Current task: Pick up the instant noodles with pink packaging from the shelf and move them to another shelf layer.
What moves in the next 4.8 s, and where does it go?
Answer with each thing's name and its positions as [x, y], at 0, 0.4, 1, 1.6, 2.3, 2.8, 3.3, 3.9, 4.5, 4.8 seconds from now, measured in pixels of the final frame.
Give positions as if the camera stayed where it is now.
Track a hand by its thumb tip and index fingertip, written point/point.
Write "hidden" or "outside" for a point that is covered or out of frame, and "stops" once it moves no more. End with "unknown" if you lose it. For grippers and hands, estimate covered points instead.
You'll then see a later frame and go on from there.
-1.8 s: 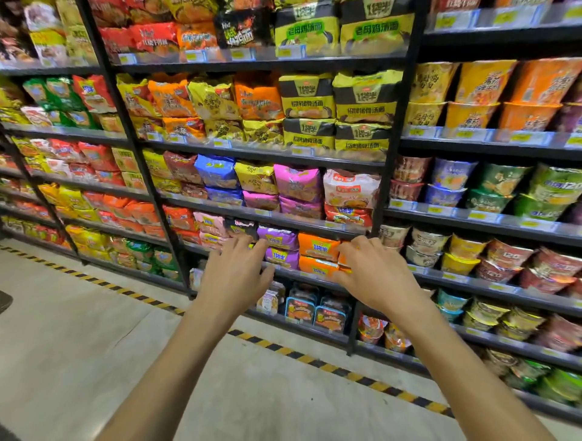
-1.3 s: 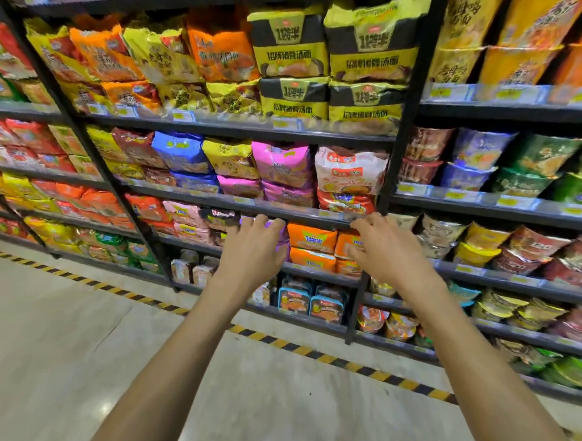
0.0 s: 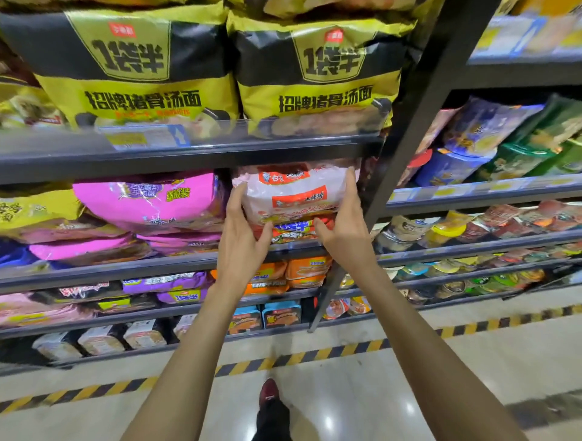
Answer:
pale pink instant noodle multipack: [296, 192] [294, 194] [294, 199] [304, 217] [271, 335] outside hidden hidden hidden hidden
left hand: [268, 221]/[242, 181] [277, 217]/[243, 174] [278, 220]/[229, 179] [282, 245]/[233, 206] [252, 414]/[141, 412] unknown
right hand: [318, 218]/[353, 168] [311, 214]/[347, 169] [307, 223]/[349, 179] [324, 255]/[357, 207] [326, 387]/[352, 297] outside unknown

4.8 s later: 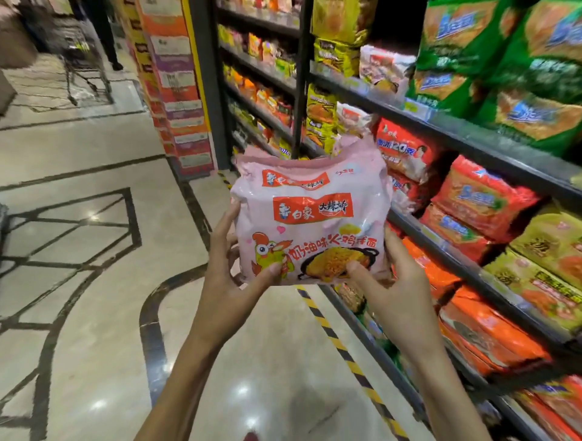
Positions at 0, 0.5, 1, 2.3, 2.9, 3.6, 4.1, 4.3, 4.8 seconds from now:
pale pink instant noodle multipack: [312, 214] [282, 133] [305, 69] [368, 2] [387, 10] stops
left hand: [281, 265]/[237, 202] [257, 162]/[237, 123] [284, 99]/[272, 63] [345, 39]/outside [361, 50]/[353, 15] [369, 39]/[369, 5] [370, 41]/[371, 6] [372, 36]/[374, 1] [371, 31]/[372, 0]
right hand: [351, 261]/[366, 214] [301, 171]/[318, 144] [315, 104]/[335, 65] [378, 45]/[391, 4] [396, 55]/[396, 21] [405, 47]/[416, 10] [405, 48]/[416, 13] [405, 41]/[422, 7] [399, 41]/[418, 6]

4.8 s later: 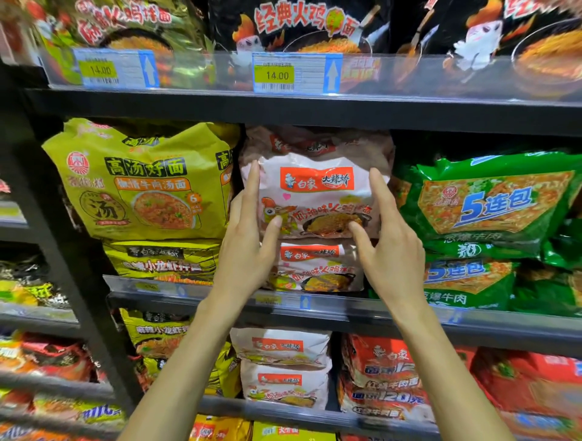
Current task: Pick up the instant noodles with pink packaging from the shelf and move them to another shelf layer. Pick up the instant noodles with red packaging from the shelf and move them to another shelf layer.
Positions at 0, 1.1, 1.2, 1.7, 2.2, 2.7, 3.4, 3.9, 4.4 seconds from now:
left hand: [275, 216]/[253, 164] [273, 296]/[265, 258] [273, 304]/[265, 263] [315, 359]/[305, 279] unknown
right hand: [351, 224]/[377, 172] [361, 326]/[368, 260] [361, 342]/[369, 270] outside/[469, 328] unknown

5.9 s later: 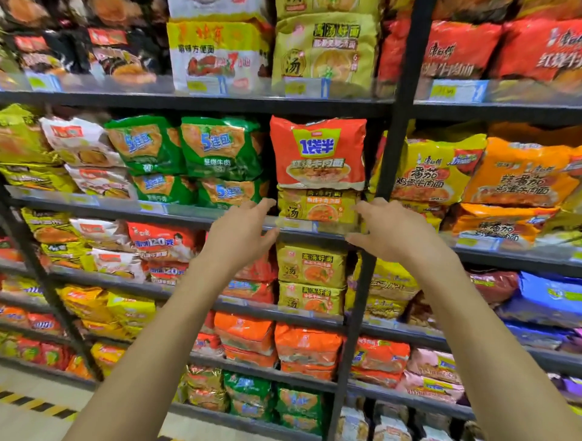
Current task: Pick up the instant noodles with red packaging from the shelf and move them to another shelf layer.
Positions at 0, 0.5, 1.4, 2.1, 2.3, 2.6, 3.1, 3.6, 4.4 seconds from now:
red instant noodle multipack: [318, 153] [318, 153] [316, 153] [315, 156] [311, 159] [311, 164] [323, 212] [430, 301] outside
left hand: [278, 227]/[274, 197] [284, 180]/[278, 142] [305, 184]/[277, 142] [299, 187]/[271, 146] [296, 194]/[267, 151] [294, 200]/[263, 152] [293, 258]/[261, 202] [375, 356]/[343, 274] outside
right hand: [345, 234]/[354, 205] [338, 185]/[343, 147] [332, 186]/[350, 137] [325, 189]/[347, 143] [323, 195]/[342, 147] [323, 203]/[346, 150] [335, 272]/[369, 207] [459, 405]/[515, 327] unknown

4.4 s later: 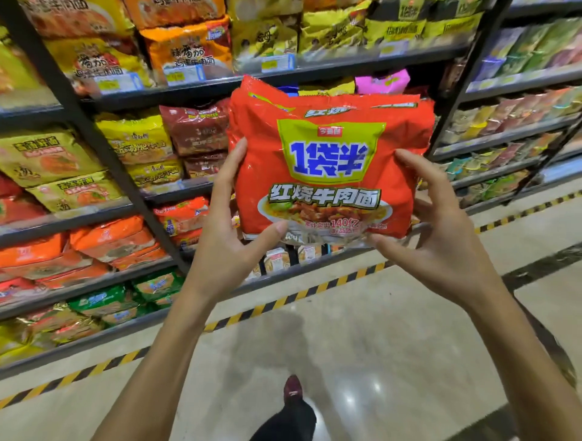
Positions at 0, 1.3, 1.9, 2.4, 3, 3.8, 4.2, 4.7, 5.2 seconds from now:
red instant noodle multipack: [329, 164] [520, 101] [451, 85] [433, 87] [421, 84] [418, 86] [423, 85] stops
left hand: [286, 219]/[246, 143] [500, 124]/[493, 91] [437, 110]/[445, 74] [420, 111]/[429, 79] [405, 106]/[418, 76] [414, 94]/[405, 75] [422, 98]/[414, 74] [425, 104]/[415, 82] [425, 106]/[415, 85]
right hand: [371, 240]/[397, 155] [535, 130]/[566, 75] [464, 112]/[479, 69] [452, 109]/[458, 77] [440, 100]/[451, 74] [433, 93]/[445, 67] [439, 96]/[450, 64] [446, 100]/[453, 72] [448, 100]/[452, 75]

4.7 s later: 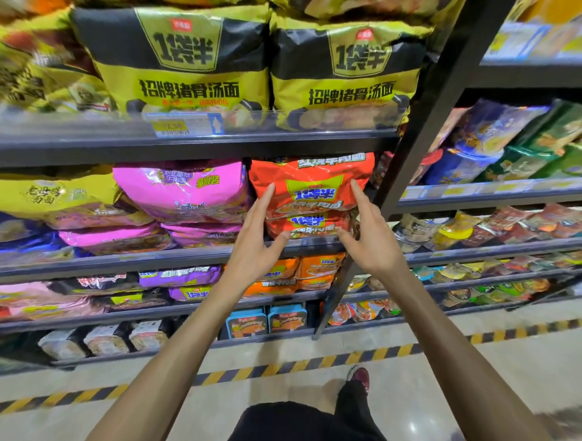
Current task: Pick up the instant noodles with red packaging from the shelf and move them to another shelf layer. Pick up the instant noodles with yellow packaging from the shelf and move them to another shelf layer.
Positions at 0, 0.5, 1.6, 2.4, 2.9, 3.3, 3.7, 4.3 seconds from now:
left hand: [287, 230]/[272, 184] [281, 236]/[268, 191] [115, 392]/[92, 330] unknown
right hand: [339, 226]/[357, 178] [337, 231]/[353, 183] [289, 393]/[280, 310] unknown

